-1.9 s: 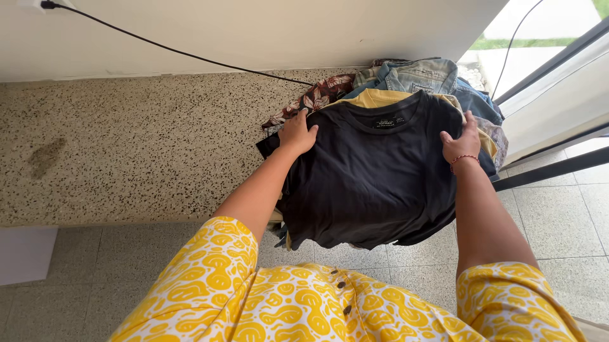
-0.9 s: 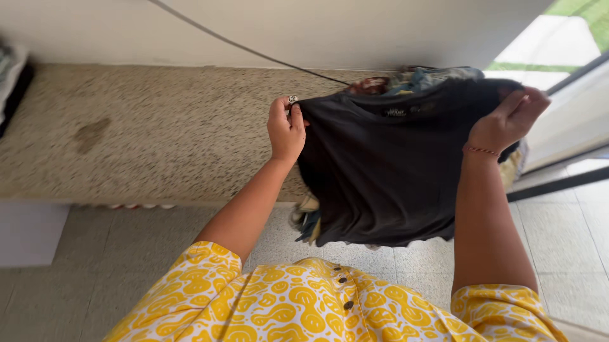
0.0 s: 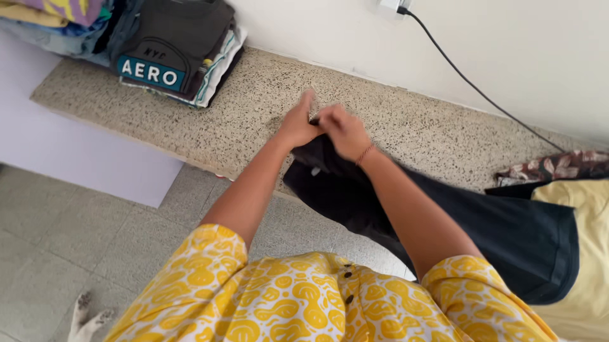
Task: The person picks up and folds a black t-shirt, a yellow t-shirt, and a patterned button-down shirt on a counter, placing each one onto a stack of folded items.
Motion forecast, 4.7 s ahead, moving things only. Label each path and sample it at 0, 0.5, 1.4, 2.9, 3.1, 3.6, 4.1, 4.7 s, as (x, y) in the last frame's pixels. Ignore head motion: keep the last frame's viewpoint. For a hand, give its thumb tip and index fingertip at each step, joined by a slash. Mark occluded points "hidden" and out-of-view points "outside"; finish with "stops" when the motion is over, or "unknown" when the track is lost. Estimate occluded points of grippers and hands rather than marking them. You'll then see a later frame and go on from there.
black t-shirt: (447, 219) (384, 196) (388, 92) (348, 130) (348, 122) (349, 124) (348, 128) (350, 130)
left hand: (332, 121)/(305, 86) (305, 93)/(304, 83) (256, 26)/(262, 19) (240, 111)/(245, 120) (239, 113)/(228, 115) (221, 134)/(226, 133) (227, 132)/(227, 133) (230, 136)/(228, 137)
right hand: (323, 117)/(325, 116) (429, 192)/(431, 181) (540, 104)/(543, 76) (458, 189)/(452, 178) (454, 168)/(475, 161) (474, 185)/(474, 189) (468, 189)/(473, 193) (457, 198)/(475, 199)

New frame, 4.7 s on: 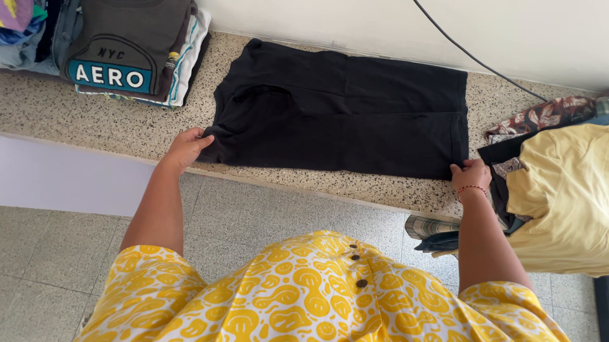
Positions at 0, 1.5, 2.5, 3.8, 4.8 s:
black t-shirt: (341, 112) (347, 124) (348, 129) (334, 130) (341, 142)
left hand: (214, 137)/(211, 138) (286, 158)/(279, 138) (263, 56)/(247, 44) (249, 30)/(245, 33) (246, 123)/(242, 107)
right hand: (452, 166)/(470, 163) (393, 164)/(405, 144) (422, 97)/(426, 77) (427, 103)/(428, 86) (421, 156)/(441, 151)

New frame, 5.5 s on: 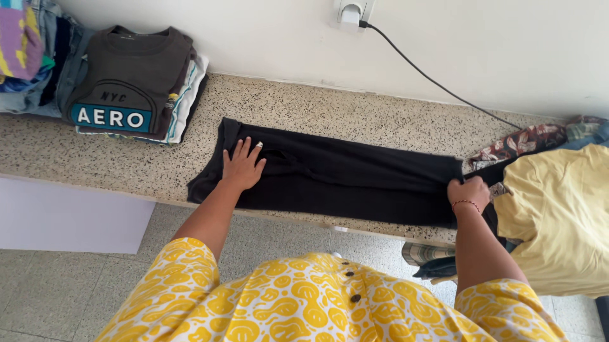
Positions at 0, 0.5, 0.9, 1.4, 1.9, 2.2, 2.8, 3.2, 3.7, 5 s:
black t-shirt: (338, 175) (339, 175) (325, 176) (314, 177) (290, 174) (286, 173) (306, 178) (275, 170) (262, 177) (304, 144)
left hand: (265, 159)/(260, 147) (273, 162)/(270, 139) (383, 183)/(376, 157) (386, 174)/(375, 161) (316, 155)/(347, 159) (334, 172)/(322, 148) (351, 177)/(349, 167) (312, 144)/(328, 134) (212, 159)/(225, 169) (256, 147)/(269, 152)
right hand: (463, 177)/(468, 182) (440, 168)/(468, 181) (437, 178)/(460, 186) (425, 184)/(433, 180) (359, 180)/(357, 158) (370, 180)/(387, 180) (390, 178)/(397, 171) (320, 134)/(331, 122) (294, 163)/(302, 152) (307, 189)/(292, 180)

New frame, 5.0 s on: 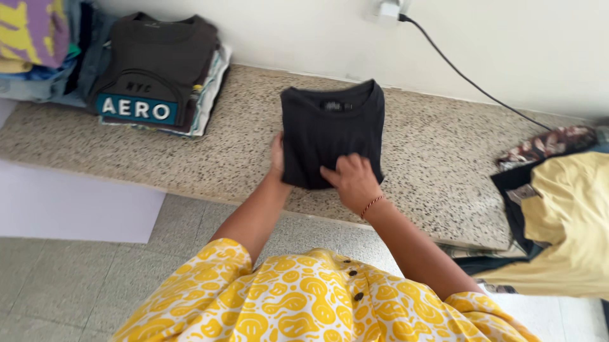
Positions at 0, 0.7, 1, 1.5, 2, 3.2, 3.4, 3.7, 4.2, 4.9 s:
black t-shirt: (332, 133) (329, 159) (331, 144) (336, 147) (341, 147) (212, 92) (168, 76) (150, 50) (165, 70) (153, 66)
left hand: (280, 136)/(291, 141) (291, 112)/(290, 120) (295, 95)/(293, 99) (304, 132)/(295, 135) (313, 144)/(310, 122) (173, 86)/(162, 54) (129, 72)/(123, 44) (114, 44)/(106, 15) (131, 84)/(132, 79) (135, 68)/(148, 66)
right hand: (338, 178)/(322, 169) (367, 128)/(380, 129) (380, 115)/(378, 115) (370, 133)/(377, 139) (359, 146)/(376, 128) (255, 82)/(263, 48) (209, 70)/(219, 36) (180, 47)/(190, 14) (201, 95)/(213, 86) (268, 78)/(267, 76)

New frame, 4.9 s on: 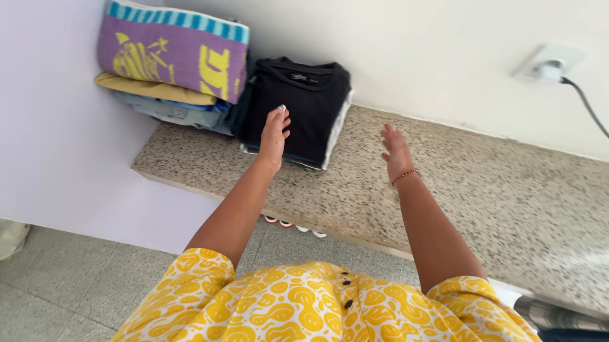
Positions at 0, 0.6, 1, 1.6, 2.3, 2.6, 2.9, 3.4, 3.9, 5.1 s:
yellow t-shirt: outside outside outside outside outside outside outside outside outside (439, 218)
left hand: (282, 112)/(286, 110) (394, 152)/(384, 138) (438, 163)/(427, 148) (515, 183)/(496, 165) outside outside outside outside outside (423, 143)/(414, 123)
right hand: (394, 129)/(385, 125) (523, 168)/(506, 153) (569, 186)/(548, 170) outside outside outside outside outside outside (512, 159)/(517, 152)

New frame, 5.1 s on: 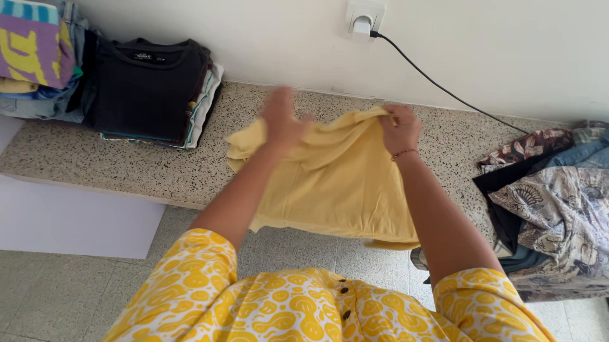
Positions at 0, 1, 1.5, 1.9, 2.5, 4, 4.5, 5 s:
yellow t-shirt: (328, 181) (316, 185) (329, 214) (334, 199) (347, 182) (352, 173) (348, 161) (349, 162)
left hand: (298, 108)/(283, 89) (318, 95)/(318, 89) (288, 184)/(288, 173) (282, 126)/(275, 128) (268, 112)/(261, 118) (265, 217)/(275, 208) (249, 173)/(226, 155) (237, 177)/(236, 177)
right hand: (380, 114)/(383, 107) (350, 215)/(354, 213) (385, 183)/(378, 169) (416, 193)/(417, 182) (445, 167)/(442, 173) (469, 244)/(467, 244) (450, 193)/(469, 186) (455, 196)/(463, 197)

